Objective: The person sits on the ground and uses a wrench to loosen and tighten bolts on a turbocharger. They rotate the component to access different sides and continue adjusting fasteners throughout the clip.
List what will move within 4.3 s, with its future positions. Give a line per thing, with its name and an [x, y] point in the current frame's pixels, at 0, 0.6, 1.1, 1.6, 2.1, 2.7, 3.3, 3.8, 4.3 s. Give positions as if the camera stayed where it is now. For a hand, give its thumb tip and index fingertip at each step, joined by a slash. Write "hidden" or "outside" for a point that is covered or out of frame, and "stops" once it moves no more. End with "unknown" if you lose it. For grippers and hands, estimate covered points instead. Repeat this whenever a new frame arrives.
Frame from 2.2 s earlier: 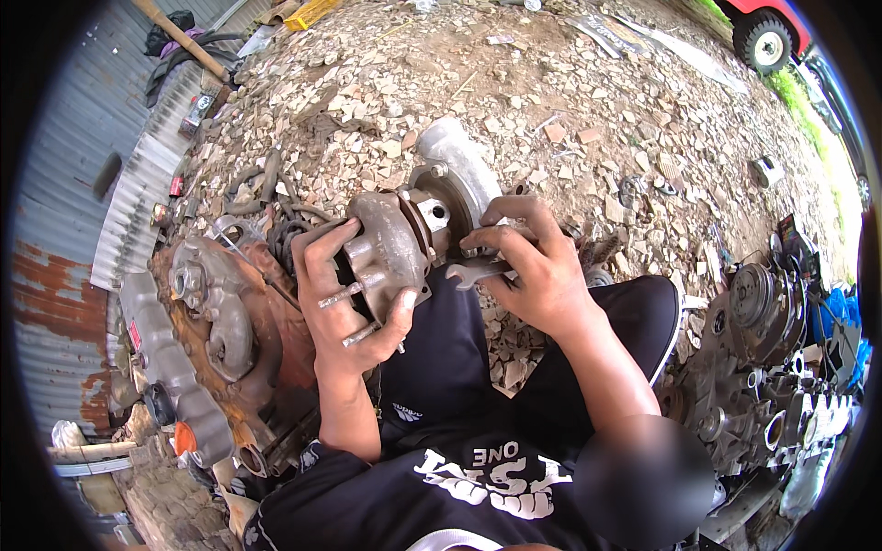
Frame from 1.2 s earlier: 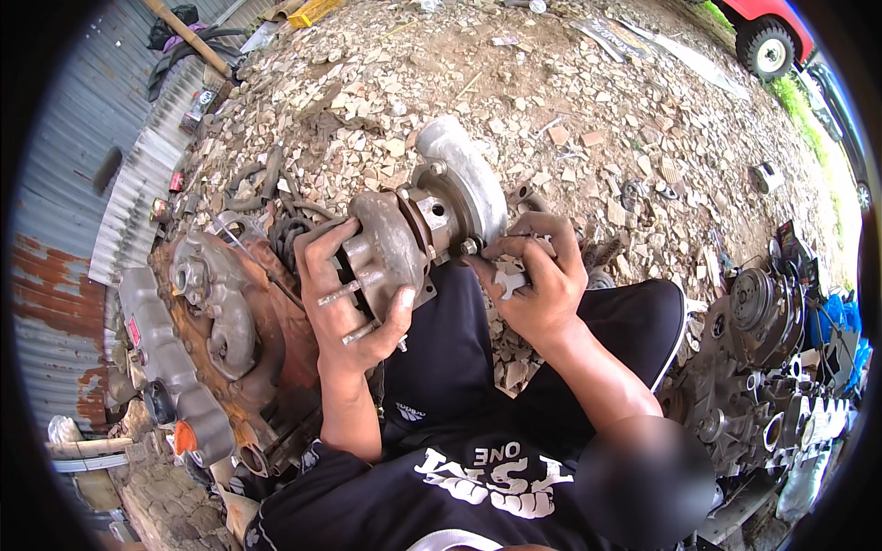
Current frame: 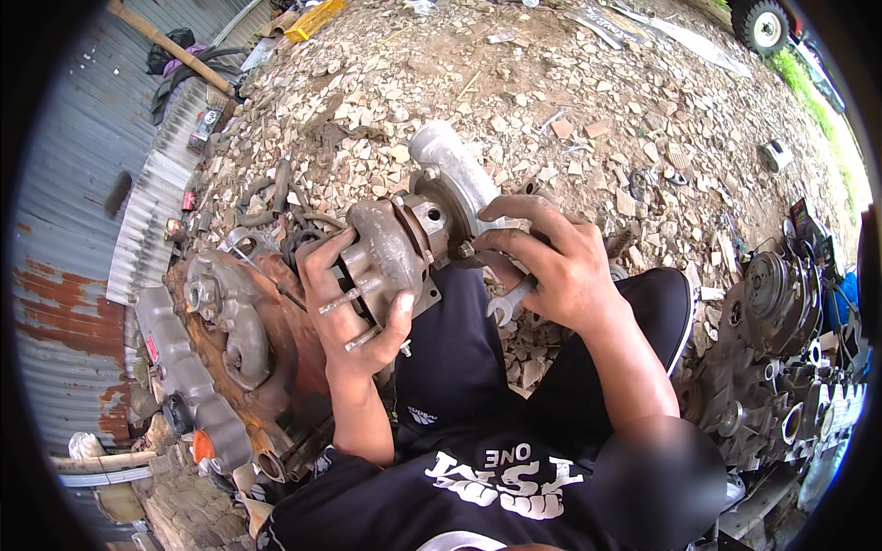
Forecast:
open-end wrench: [521, 292] [518, 296] [506, 282] [489, 301] [499, 295] [494, 298] [495, 298] [492, 298] [574, 267]
left hand: [407, 296]/[351, 235] [403, 298]/[343, 234] [395, 293]/[337, 233] [396, 297]/[336, 236] [402, 297]/[341, 233] [408, 300]/[345, 236] [404, 300]/[344, 236] [398, 300]/[338, 236] [389, 304]/[321, 234]
right hand: [497, 263]/[493, 245] [495, 267]/[479, 247] [480, 267]/[470, 238] [470, 273]/[461, 247] [479, 271]/[469, 238] [480, 276]/[466, 247] [474, 274]/[461, 246] [475, 270]/[469, 258] [533, 233]/[536, 226]

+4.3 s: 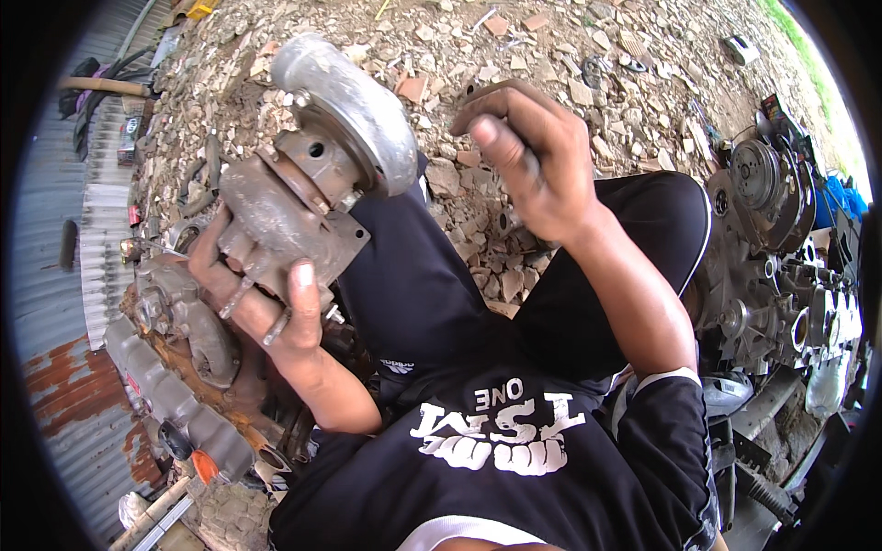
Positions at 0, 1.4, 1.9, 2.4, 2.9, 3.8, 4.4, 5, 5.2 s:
turbocharger: [306, 179] [305, 172] [334, 173] [313, 176] [314, 175] [300, 180] hidden hidden hidden
rusty exhaust manifold with square flange: hidden [510, 157] [479, 165] stops
left hand: [303, 264]/[215, 207] [306, 244]/[202, 196] [345, 254]/[223, 198] [327, 248]/[215, 196] [318, 238]/[212, 194] [291, 258]/[196, 207] unknown
right hand: [467, 129]/[471, 121] [512, 230]/[506, 231] [511, 239]/[513, 238] [505, 264]/[507, 267] [500, 261]/[507, 270] [492, 272]/[501, 278] [546, 236]/[560, 219] [543, 230]/[558, 234] [541, 232]/[558, 235]

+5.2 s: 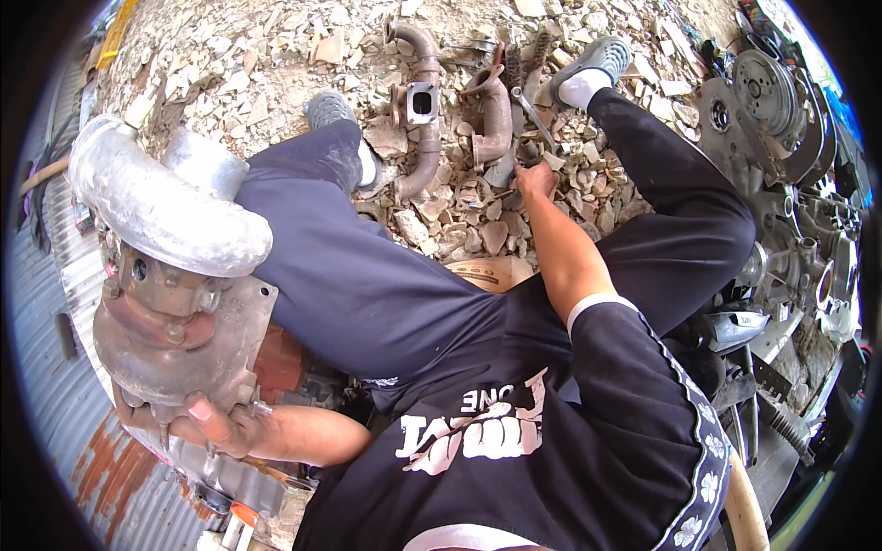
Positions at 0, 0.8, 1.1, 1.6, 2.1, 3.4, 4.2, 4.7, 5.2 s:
turbocharger: hidden hidden hidden hidden hidden hidden [145, 356] [157, 356] [160, 332]
right hand: [515, 166]/[535, 164] [517, 173]/[530, 171] [521, 173]/[530, 168] [526, 192]/[537, 189] [505, 181]/[520, 188] [499, 193]/[508, 190] [496, 197]/[507, 189] [498, 188]/[513, 172] [466, 188]/[472, 185]

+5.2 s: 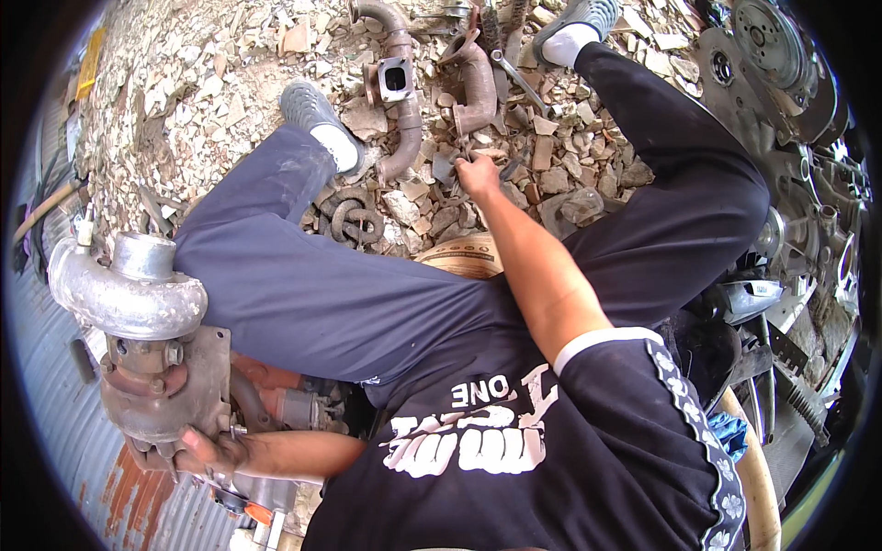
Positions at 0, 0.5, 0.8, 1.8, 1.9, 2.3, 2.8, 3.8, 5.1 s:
turbocharger: [146, 353] [138, 334] [146, 326] [144, 340] [142, 338] [145, 345] stops
rusty exhaust elbow pipe: [478, 83] [478, 83] [478, 83] [478, 83] [478, 83] [478, 83] [453, 71] stops
left hand: [184, 431]/[131, 419] [179, 419]/[115, 413] [184, 418]/[112, 403] [188, 431]/[117, 422] [186, 432]/[114, 423] [187, 437]/[117, 428] [180, 434]/[115, 421] [170, 439]/[108, 424] [172, 444]/[116, 425]
right hand: [457, 160]/[465, 156] [467, 168]/[472, 163] [501, 157]/[507, 146] [497, 164]/[519, 149] [501, 165]/[519, 151] [495, 144]/[512, 152] [426, 108]/[439, 100] [461, 159]/[474, 140] [484, 155]/[503, 140]

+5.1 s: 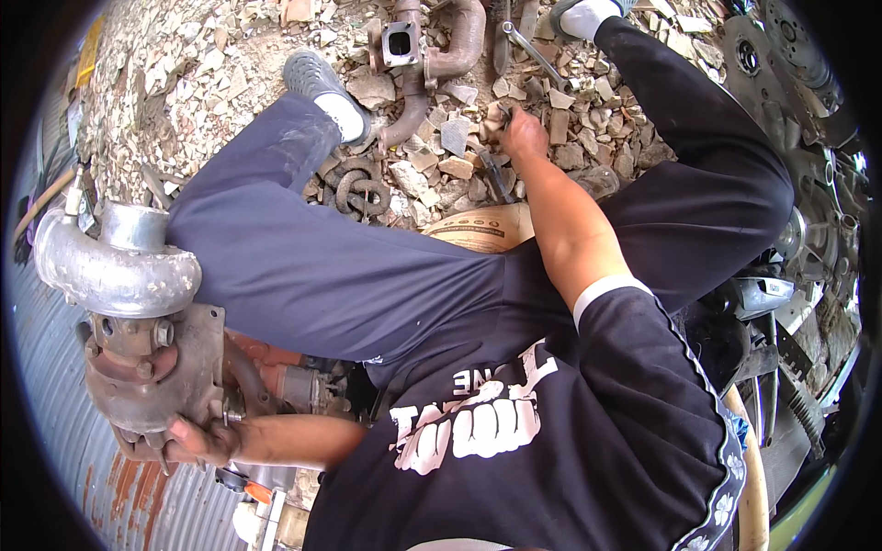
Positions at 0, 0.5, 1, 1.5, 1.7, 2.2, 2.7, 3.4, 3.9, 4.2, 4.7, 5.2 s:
left hand: [169, 433]/[116, 416] [168, 434]/[118, 417] [167, 431]/[119, 415] [172, 430]/[124, 414] [171, 429]/[124, 412] [171, 427]/[124, 411] [167, 425]/[122, 409] [165, 421]/[121, 407] [164, 419]/[119, 405] [166, 417]/[116, 406] [167, 412]/[105, 396] [199, 410]/[111, 394]
right hand: [494, 127]/[514, 111] [503, 132]/[518, 116] [514, 128]/[527, 120] [506, 96]/[522, 92] [495, 119]/[508, 107] [498, 106]/[519, 97] [487, 105]/[504, 103] [477, 137]/[494, 119] [473, 142]/[488, 128] [485, 142]/[495, 136] [457, 138]/[466, 133] [526, 21]/[511, 16]

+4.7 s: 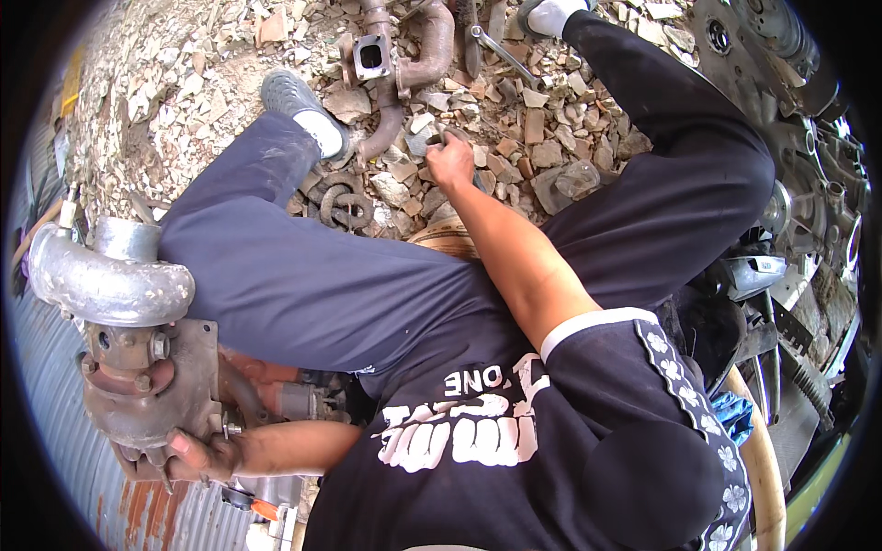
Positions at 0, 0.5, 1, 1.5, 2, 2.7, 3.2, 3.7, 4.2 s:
turbocharger: [131, 344] [125, 352] [135, 342] [137, 332] [134, 320] [140, 349] [148, 334] stops
open-end wrench: hidden [482, 39] hidden [179, 95] [263, 168] hidden [147, 172] [208, 264] [164, 271]
left hand: [168, 431]/[109, 420] [195, 425]/[113, 415] [238, 379]/[129, 407] [251, 377]/[146, 408] [263, 369]/[158, 391] [273, 381]/[151, 418] [258, 388]/[178, 409] [253, 390]/[199, 407] [254, 383]/[194, 412]
right hand: [434, 146]/[443, 140] [487, 23]/[472, 20] unknown

